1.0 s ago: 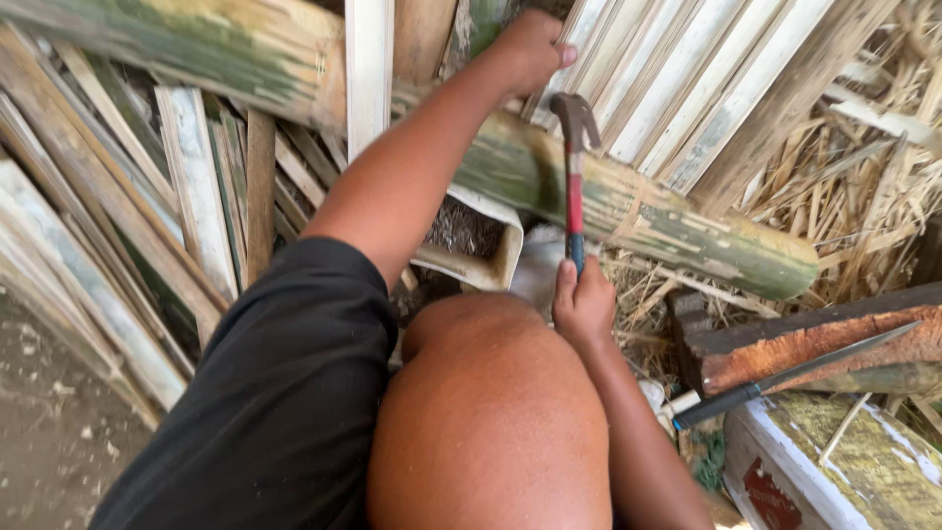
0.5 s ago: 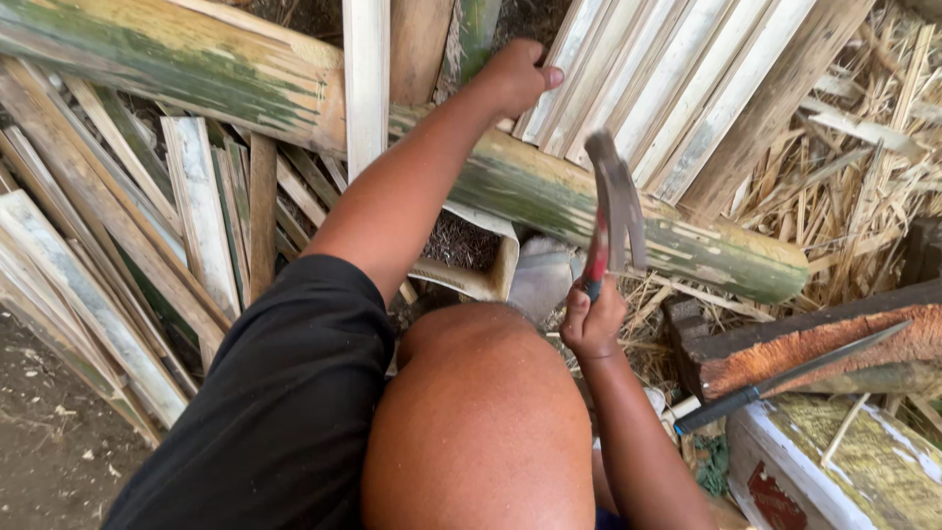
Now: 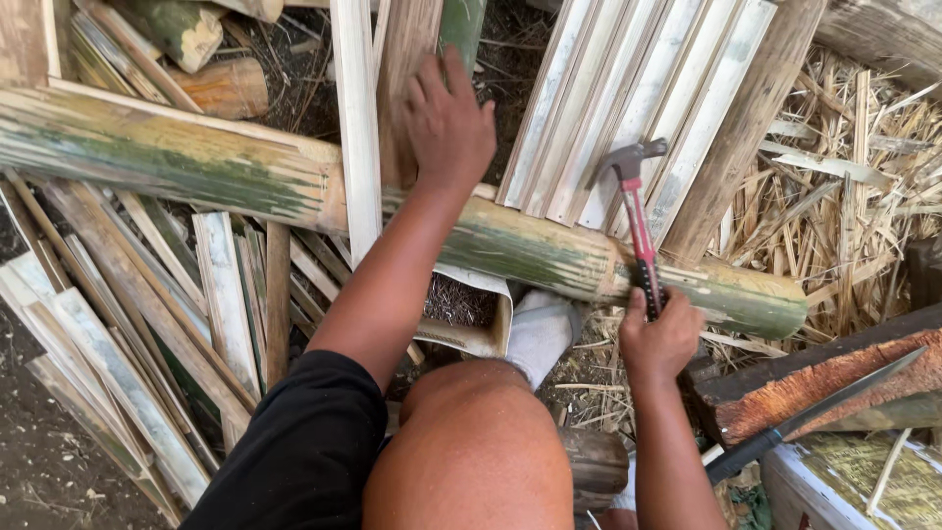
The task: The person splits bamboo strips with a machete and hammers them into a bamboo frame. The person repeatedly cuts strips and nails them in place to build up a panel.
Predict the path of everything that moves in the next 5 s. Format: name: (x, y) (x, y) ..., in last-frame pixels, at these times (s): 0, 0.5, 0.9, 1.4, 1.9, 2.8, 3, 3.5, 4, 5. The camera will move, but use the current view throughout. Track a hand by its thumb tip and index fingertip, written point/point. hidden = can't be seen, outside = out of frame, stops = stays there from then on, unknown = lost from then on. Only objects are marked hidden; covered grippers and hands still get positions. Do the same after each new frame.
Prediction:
bamboo strip with green back and pale inner face: (461, 29) (516, 121) (507, 126) (512, 130) (507, 144) (687, 204) (730, 287) (744, 417) (739, 442) (737, 453)
machete with black and blue handle: (810, 415) (810, 415) (810, 415) (810, 415) (810, 415) (810, 415) (810, 415) (768, 424) (755, 452) (751, 450)
left hand: (486, 101)/(454, 51) (485, 194)/(490, 171) (497, 149)/(498, 135) (505, 139)/(498, 134) (506, 163)/(514, 160) (727, 334)/(736, 297) (742, 442)/(742, 374) (718, 415)/(664, 405) (722, 439)/(664, 411) (691, 435)/(666, 406)
right hand: (636, 292)/(665, 293) (493, 265)/(495, 263) (473, 280)/(485, 293) (477, 252)/(483, 268) (479, 247)/(483, 266) (661, 400)/(681, 370) (748, 497)/(765, 484) (714, 455)/(741, 469) (693, 486)/(698, 485) (687, 476)/(689, 479)

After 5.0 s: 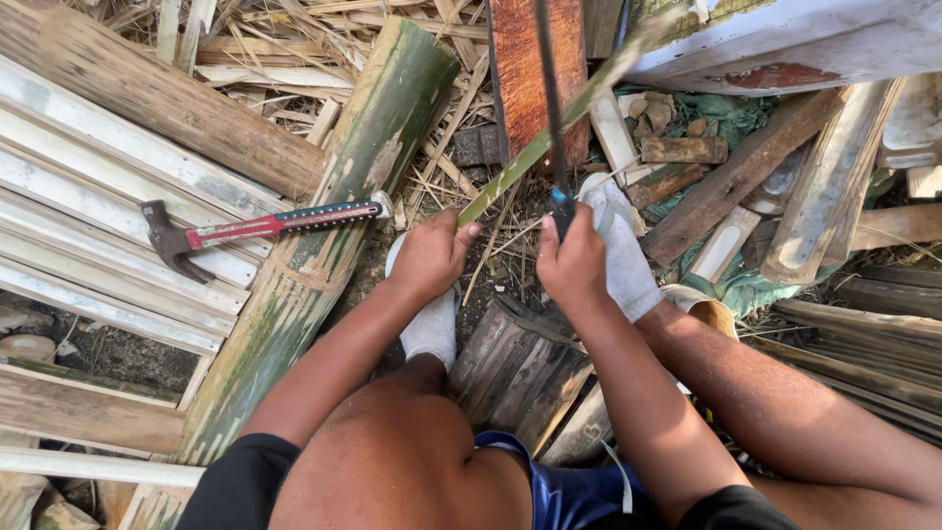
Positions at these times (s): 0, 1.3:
machete with black and blue handle: (553, 110) (544, 71)
right hand: (547, 223)/(566, 209) (540, 188)/(555, 194)

